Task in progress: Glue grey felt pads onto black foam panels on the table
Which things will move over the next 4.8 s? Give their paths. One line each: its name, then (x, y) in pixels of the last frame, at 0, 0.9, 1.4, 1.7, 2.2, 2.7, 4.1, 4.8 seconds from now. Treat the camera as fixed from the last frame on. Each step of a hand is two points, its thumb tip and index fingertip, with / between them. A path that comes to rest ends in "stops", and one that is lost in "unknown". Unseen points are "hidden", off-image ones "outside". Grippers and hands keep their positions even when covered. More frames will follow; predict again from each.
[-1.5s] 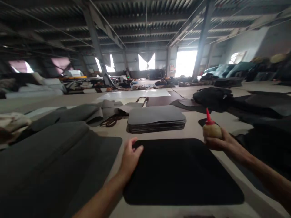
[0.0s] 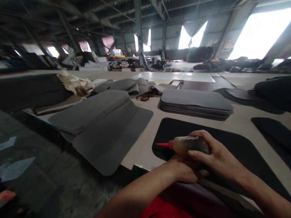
glue squeeze bottle with red nozzle: (187, 145) (181, 145) (179, 145) (177, 142) (177, 127) (178, 115) (282, 135) outside
left hand: (210, 173)/(211, 155) (211, 173)/(212, 154) (210, 173)/(209, 160) (210, 173)/(210, 160) (211, 175)/(207, 164) (211, 176)/(207, 164) (195, 154)/(192, 144) (196, 157)/(190, 142)
right hand: (190, 151)/(191, 139) (183, 146)/(185, 140) (180, 147)/(182, 142) (179, 143)/(181, 141) (178, 127)/(180, 125) (177, 115)/(179, 112) (280, 133)/(288, 133) outside

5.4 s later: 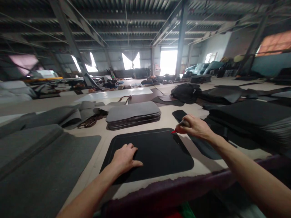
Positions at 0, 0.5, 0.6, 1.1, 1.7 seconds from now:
glue squeeze bottle with red nozzle: (183, 127) (194, 136) (200, 140) (215, 159) (170, 159)
left hand: (142, 164)/(137, 151) (142, 163)/(137, 150) (142, 163)/(136, 149) (142, 163)/(135, 148) (131, 149)/(131, 146)
right hand: (181, 126)/(184, 124) (193, 135)/(195, 131) (198, 141)/(200, 136) (216, 160)/(217, 153) (172, 159)/(172, 153)

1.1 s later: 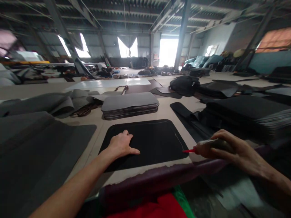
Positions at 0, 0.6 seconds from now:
glue squeeze bottle with red nozzle: (211, 148) (168, 148)
left hand: (139, 152)/(132, 138) (128, 139)/(128, 135)
right hand: (211, 149)/(212, 142) (170, 148)/(170, 142)

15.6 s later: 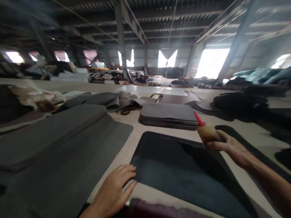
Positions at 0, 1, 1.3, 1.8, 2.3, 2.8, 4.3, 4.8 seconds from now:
glue squeeze bottle with red nozzle: (208, 134) (150, 171) (147, 170) (142, 166) (139, 163) (138, 163) (143, 163) (139, 163)
long dark fabric strip: (186, 185) (180, 188) stops
left hand: (133, 182)/(136, 177) (131, 180)/(127, 162) (131, 180)/(128, 162) (130, 181)/(128, 163) stops
right hand: (207, 145)/(203, 138) (155, 171)/(155, 166) (153, 169)/(153, 165) (148, 163)/(149, 159) (145, 157)/(146, 154) (143, 156)/(144, 154) (148, 157)/(149, 156) (144, 157)/(146, 155)

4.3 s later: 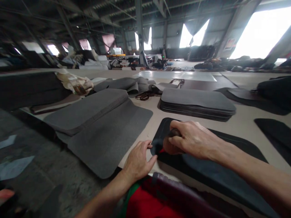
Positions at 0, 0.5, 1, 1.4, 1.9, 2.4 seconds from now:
glue squeeze bottle with red nozzle: (171, 142) (167, 141) (172, 144) (177, 144) (191, 148) (203, 154)
right hand: (174, 138)/(174, 138) (171, 137)/(172, 136) (177, 140)/(178, 139) (182, 141)/(183, 140) (194, 145)/(194, 145) (207, 150)/(207, 150)

